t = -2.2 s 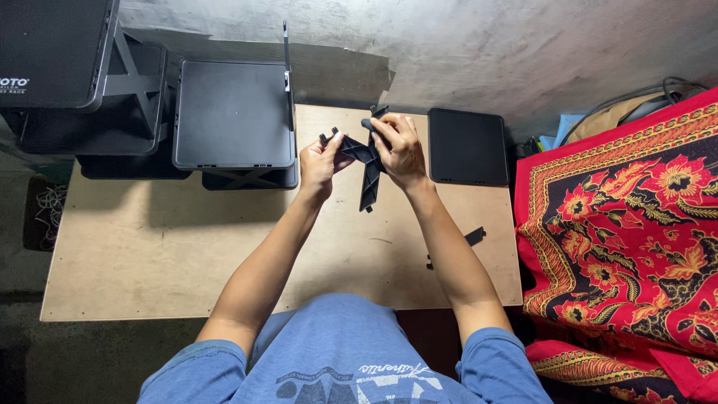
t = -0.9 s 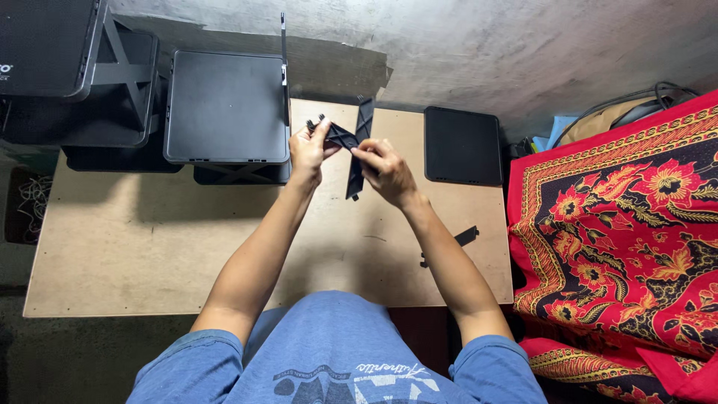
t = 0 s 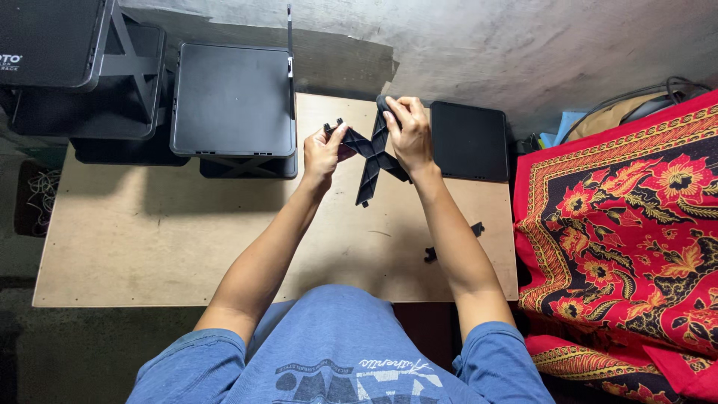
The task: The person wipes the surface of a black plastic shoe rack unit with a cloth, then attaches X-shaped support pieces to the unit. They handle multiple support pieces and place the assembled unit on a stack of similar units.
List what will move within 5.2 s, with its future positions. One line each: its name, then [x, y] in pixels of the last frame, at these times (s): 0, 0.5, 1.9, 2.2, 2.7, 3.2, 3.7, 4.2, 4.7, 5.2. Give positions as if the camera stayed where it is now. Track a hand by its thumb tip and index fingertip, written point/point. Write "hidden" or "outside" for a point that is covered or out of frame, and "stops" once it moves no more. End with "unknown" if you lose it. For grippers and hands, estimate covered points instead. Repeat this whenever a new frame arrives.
black X-shaped support piece: [376, 154] [364, 137] [360, 143] [357, 176] [355, 211] [330, 202] [213, 122] [163, 115] [159, 120] [155, 120]
small dark cloth: [384, 104] [364, 169] [364, 192] [417, 156] [406, 198] [415, 183] stops
left hand: [344, 126]/[349, 130] [329, 111]/[334, 116] [322, 117]/[327, 122] [321, 154]/[326, 158] [321, 194]/[327, 200] [310, 177]/[316, 184] [213, 130]/[204, 112] [206, 135]/[211, 122] [204, 141]/[210, 128] [201, 142]/[199, 124]
right hand: [385, 111]/[388, 97] [365, 178]/[355, 161] [364, 199]/[354, 185] [419, 161]/[417, 148] [406, 204]/[407, 193] [355, 188]/[340, 174] [268, 134]/[271, 130] [245, 137]/[250, 132] [248, 144]/[247, 136] [237, 150]/[235, 120]

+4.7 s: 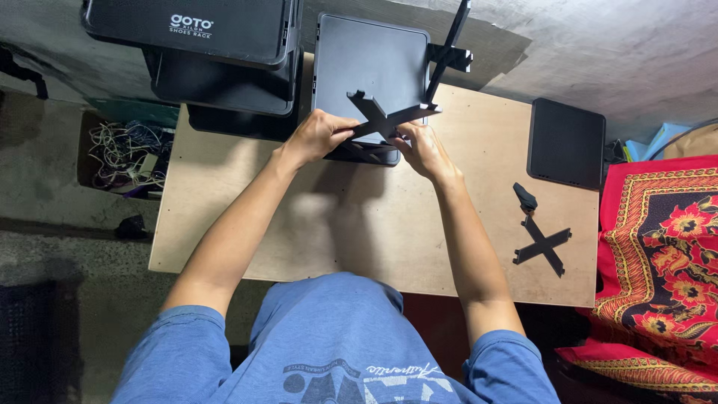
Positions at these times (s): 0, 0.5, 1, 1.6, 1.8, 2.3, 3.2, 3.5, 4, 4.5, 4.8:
black X-shaped support piece: [384, 123] [376, 123] [383, 127] [453, 135] [451, 136] [459, 141] [463, 76] stops
black X-shaped support piece: [543, 245] [543, 245] [543, 245] [543, 245] [543, 245] [543, 245] [543, 245] [543, 245] [556, 230] [559, 231] [560, 203]
partly assembled black shoe rack unit: [369, 74] [369, 74] [367, 81] [383, 101] [384, 100] [393, 102] [377, 87] stops
left hand: [352, 133]/[362, 119] [346, 132]/[347, 112] [324, 117]/[310, 95] [364, 152]/[342, 127] [354, 104]/[348, 82] [350, 84]/[330, 55] [377, 144]/[362, 111] [463, 192]/[467, 161] [505, 230]/[512, 204] [517, 227]/[509, 208] [501, 213]/[500, 203]
right hand: [393, 140]/[394, 132] [379, 145]/[387, 114] [354, 126]/[390, 113] [408, 145]/[453, 116] [396, 147]/[446, 145] [408, 158]/[425, 149] [436, 128]/[452, 109] [487, 172]/[490, 154] [529, 223]/[541, 210] [532, 223]/[544, 213] [532, 192]/[542, 181]

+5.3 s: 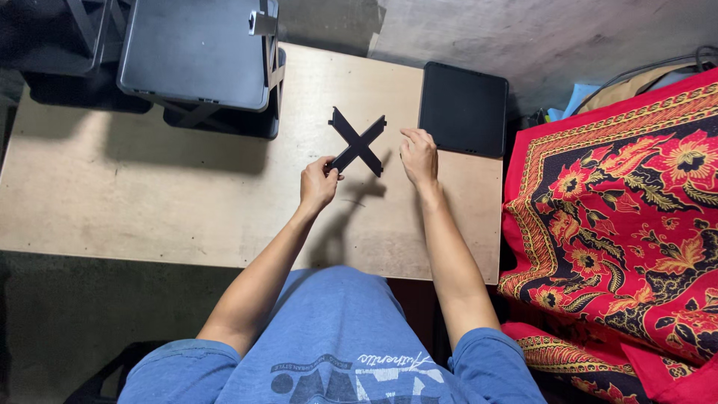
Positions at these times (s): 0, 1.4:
black X-shaped support piece: [358, 145] [382, 134]
left hand: [333, 168]/[335, 159] [347, 158]/[353, 150]
right hand: [405, 140]/[403, 129] [429, 106]/[429, 93]

